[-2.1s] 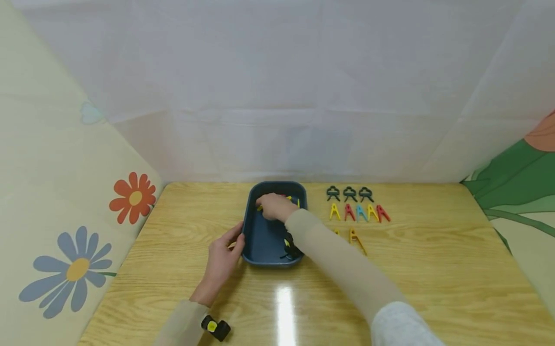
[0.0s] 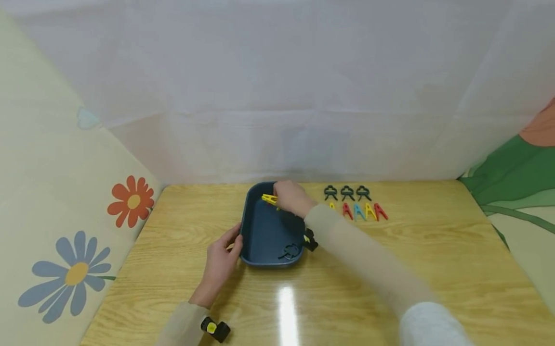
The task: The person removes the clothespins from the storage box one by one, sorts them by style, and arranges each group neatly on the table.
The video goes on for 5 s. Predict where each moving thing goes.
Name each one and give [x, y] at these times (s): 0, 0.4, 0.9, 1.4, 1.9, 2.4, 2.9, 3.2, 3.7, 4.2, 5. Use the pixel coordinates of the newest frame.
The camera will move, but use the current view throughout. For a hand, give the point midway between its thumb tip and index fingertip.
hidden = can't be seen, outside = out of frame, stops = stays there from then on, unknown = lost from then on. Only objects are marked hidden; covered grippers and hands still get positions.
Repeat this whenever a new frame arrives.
yellow clothespin: [270, 200] [281, 198] [303, 202] [331, 201] [355, 201] [376, 205] [389, 207] stops
right hand: [261, 201] [270, 199] [291, 204] [318, 203] [341, 204] [362, 208] [374, 210] [376, 213] [375, 214] [375, 216] [367, 207]

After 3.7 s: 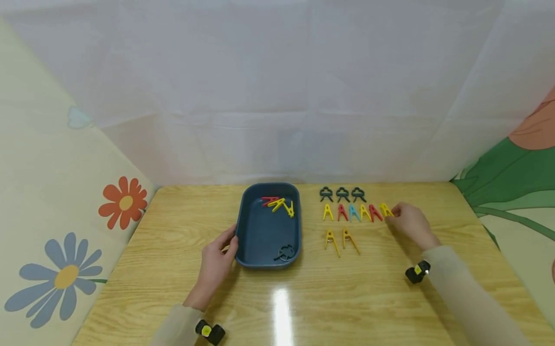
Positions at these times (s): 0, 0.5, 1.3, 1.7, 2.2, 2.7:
right hand: [370, 216] [370, 217] [363, 208] [338, 198] [302, 189] [260, 190]

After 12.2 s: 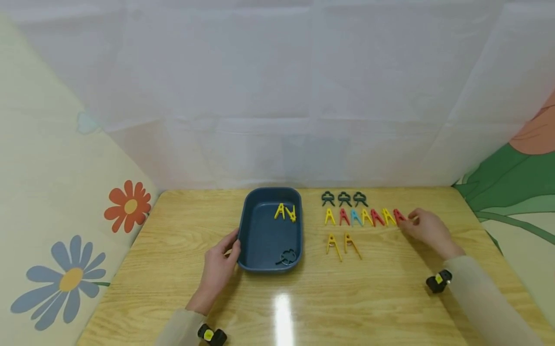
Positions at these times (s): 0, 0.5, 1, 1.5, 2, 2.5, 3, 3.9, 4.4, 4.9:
yellow clothespin: [280, 210] [280, 210] [280, 210] [280, 210] [280, 210] [277, 214] [277, 214] hidden hidden [265, 216]
right hand: [384, 220] [361, 205] [315, 201] [270, 207] [258, 216] [258, 217] [261, 211] [259, 208] [257, 207] [255, 215]

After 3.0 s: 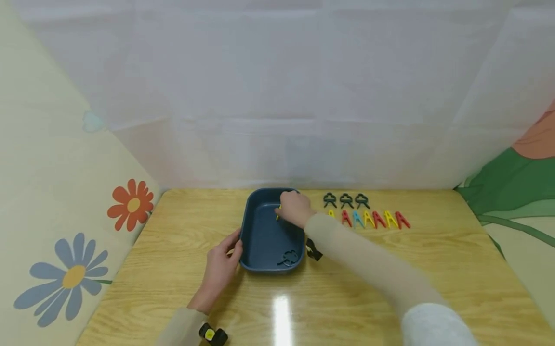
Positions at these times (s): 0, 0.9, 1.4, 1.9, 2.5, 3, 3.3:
yellow clothespin: [279, 214] hidden hidden [267, 216] [265, 213] [267, 209] [277, 207]

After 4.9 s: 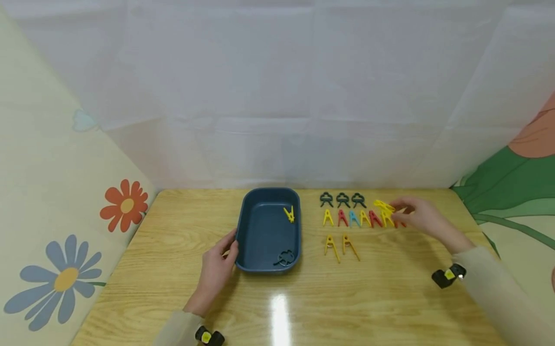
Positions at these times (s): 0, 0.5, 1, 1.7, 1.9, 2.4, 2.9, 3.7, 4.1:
yellow clothespin: [384, 207] [404, 212] [411, 217] stops
right hand: [369, 209] [389, 215] [396, 221] [394, 220] [392, 221] [392, 219] [371, 201] [293, 192] [272, 201]

